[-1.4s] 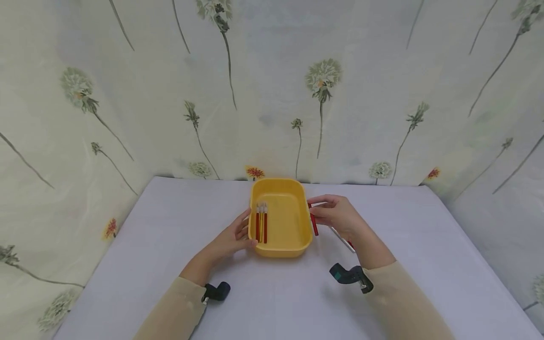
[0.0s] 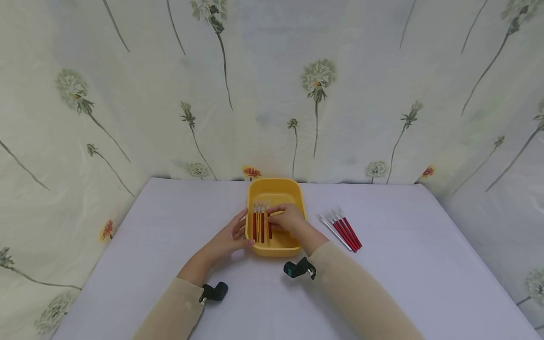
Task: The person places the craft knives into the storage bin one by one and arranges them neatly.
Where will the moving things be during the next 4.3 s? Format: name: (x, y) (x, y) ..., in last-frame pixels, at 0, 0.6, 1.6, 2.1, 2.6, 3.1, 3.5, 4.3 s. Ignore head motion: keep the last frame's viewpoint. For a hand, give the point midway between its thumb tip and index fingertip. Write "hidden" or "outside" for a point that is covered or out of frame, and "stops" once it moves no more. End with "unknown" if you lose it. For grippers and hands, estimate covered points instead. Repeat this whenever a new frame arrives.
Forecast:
right hand: (277, 214) (276, 216) (279, 212) (289, 205) (313, 204) (332, 209) (348, 213) (354, 222)

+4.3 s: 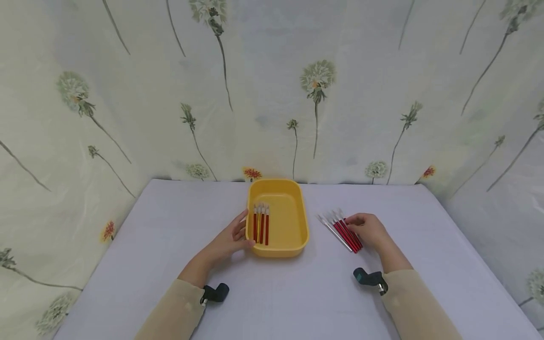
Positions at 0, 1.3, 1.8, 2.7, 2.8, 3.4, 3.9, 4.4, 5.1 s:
red craft knife: (350, 229) (356, 225) (342, 216) (301, 214) (297, 214) (276, 217) (274, 220) stops
right hand: (355, 223) (360, 216) (348, 209) (310, 208) (305, 208) (285, 210) (282, 214) stops

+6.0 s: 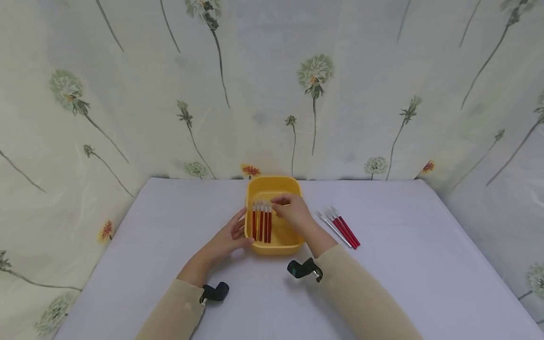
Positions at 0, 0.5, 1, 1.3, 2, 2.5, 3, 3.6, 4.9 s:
red craft knife: (347, 226) (347, 226) (347, 226) (347, 226) (346, 227) (348, 228) (348, 227) (350, 225) (333, 210)
right hand: (283, 203) (303, 200) (328, 206) (342, 210) (350, 218) (350, 219) (350, 220) (353, 219) (339, 203)

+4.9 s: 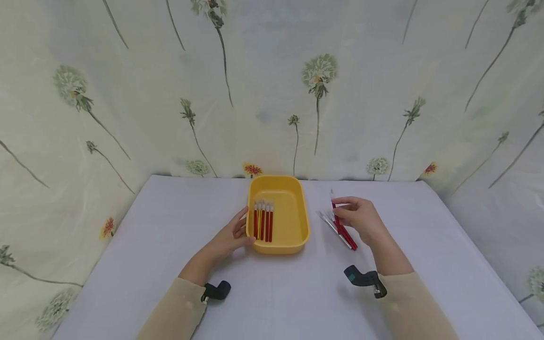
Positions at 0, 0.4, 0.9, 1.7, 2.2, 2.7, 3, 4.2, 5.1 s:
red craft knife: (335, 211) (312, 211) (291, 210) (278, 217) (276, 220) stops
right hand: (341, 203) (318, 203) (299, 204) (285, 210) (283, 213) (284, 215) (284, 214) (293, 199) (339, 204)

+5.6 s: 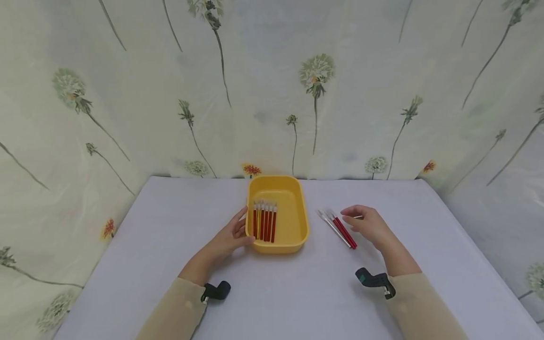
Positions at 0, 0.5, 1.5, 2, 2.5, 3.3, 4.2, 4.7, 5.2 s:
red craft knife: (343, 228) (344, 228) (349, 226) (346, 219) (311, 213) (276, 217) (278, 220) (283, 226) (288, 226)
right hand: (349, 213) (348, 221) (353, 222) (351, 213) (319, 207) (285, 212) (287, 216) (288, 211) (317, 202)

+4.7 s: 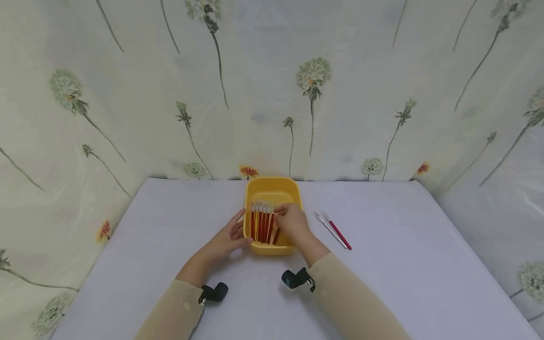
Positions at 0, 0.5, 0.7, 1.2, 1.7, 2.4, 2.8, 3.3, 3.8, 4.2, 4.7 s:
red craft knife: (337, 230) (337, 230) (337, 230) (337, 230) (337, 230) (338, 230) (338, 229) (343, 228) (332, 218) (304, 214) (284, 214)
right hand: (285, 213) (313, 203) (322, 205) (338, 216) (339, 221) (341, 223) (342, 223) (346, 220) (338, 208) (313, 203) (293, 206)

